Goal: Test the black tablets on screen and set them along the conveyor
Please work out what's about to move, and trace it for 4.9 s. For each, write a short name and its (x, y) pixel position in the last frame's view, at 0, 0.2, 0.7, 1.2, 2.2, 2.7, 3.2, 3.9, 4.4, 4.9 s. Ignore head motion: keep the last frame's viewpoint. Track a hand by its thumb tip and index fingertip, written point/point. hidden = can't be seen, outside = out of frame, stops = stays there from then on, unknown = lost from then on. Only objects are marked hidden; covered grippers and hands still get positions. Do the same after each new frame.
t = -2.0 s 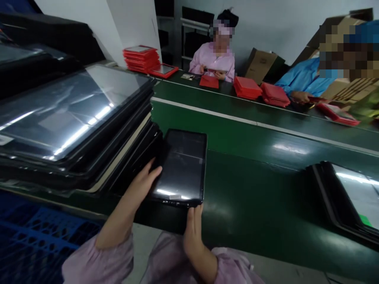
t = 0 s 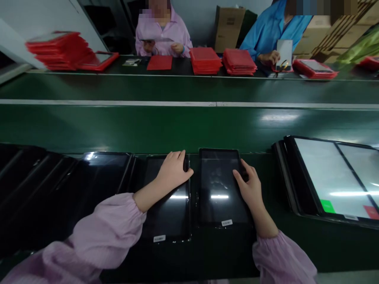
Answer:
black tablet: (223, 188) (221, 188) (221, 184) (219, 189) (209, 186) stops
black tablet: (166, 199) (166, 199) (164, 197) (163, 196) (158, 195) stops
left hand: (188, 165)/(185, 151) (187, 161)/(185, 151) (171, 166)/(170, 154) (137, 212)/(135, 194) unknown
right hand: (234, 169)/(238, 159) (231, 167)/(235, 157) (232, 168)/(234, 155) (235, 177)/(234, 162) (233, 184)/(227, 186) (241, 193)/(232, 202) (208, 234)/(198, 232) (151, 244)/(150, 240) (163, 223)/(158, 220) (150, 239)/(147, 241)

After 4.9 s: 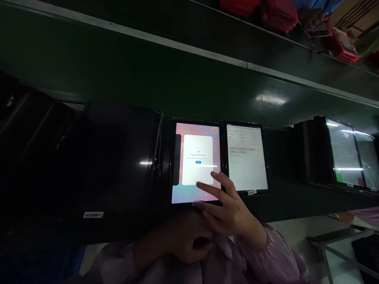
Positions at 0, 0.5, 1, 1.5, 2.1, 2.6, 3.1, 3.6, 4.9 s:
left hand: (207, 247)/(195, 246) (209, 250)/(195, 247) (209, 249)/(198, 247) (208, 249)/(197, 245) (210, 245)/(198, 245) (207, 235)/(199, 247) (209, 227)/(206, 243) (185, 229)/(199, 222) (157, 209)/(175, 199)
right hand: (205, 204)/(197, 205) (216, 183)/(209, 184) (197, 183)/(192, 175) (200, 182)/(196, 173) (205, 178)/(200, 171) (240, 177)/(230, 173) (259, 184)/(249, 180) (261, 191)/(250, 189) (257, 190)/(246, 188)

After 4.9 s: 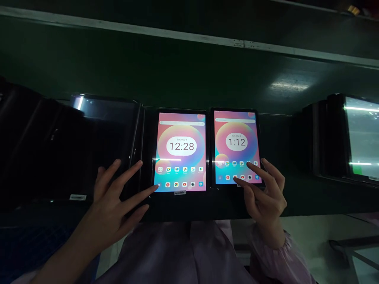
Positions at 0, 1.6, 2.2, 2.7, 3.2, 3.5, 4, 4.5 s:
left hand: (139, 196)/(157, 187) (222, 268)/(218, 278) (202, 208)/(214, 217) (202, 206)/(213, 214) stops
right hand: (244, 181)/(231, 178) (256, 144)/(246, 143) (242, 128)/(234, 127) (220, 137)/(214, 142) (246, 127)/(237, 130) (235, 129)/(226, 128) (250, 136)/(239, 146) (211, 140)/(203, 140)

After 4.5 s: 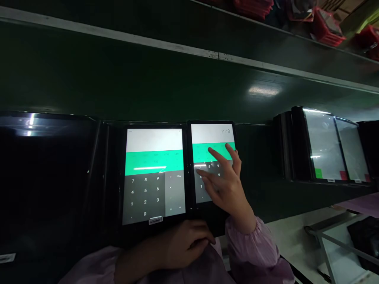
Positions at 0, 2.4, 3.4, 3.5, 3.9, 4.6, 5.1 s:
left hand: (204, 244)/(216, 252) (158, 272)/(165, 245) (155, 245)/(148, 221) (158, 239)/(147, 212) (149, 212)/(133, 185) (151, 174)/(130, 162) (142, 169)/(130, 156)
right hand: (207, 172)/(197, 172) (195, 184)/(191, 185) (196, 183)/(190, 181) (193, 185)/(187, 180) (235, 160)/(225, 155) (280, 141)/(265, 137) (283, 150)/(262, 144)

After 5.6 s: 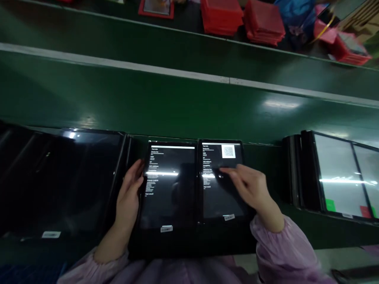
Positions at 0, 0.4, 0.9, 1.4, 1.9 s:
left hand: (143, 175)/(140, 162) (142, 174)/(139, 161) (157, 178)/(142, 158) (147, 156)/(150, 148) (148, 151)/(149, 148)
right hand: (228, 171)/(219, 172) (221, 175)/(219, 186) (236, 169)/(224, 172) (241, 158)/(232, 151) (241, 168)/(228, 166)

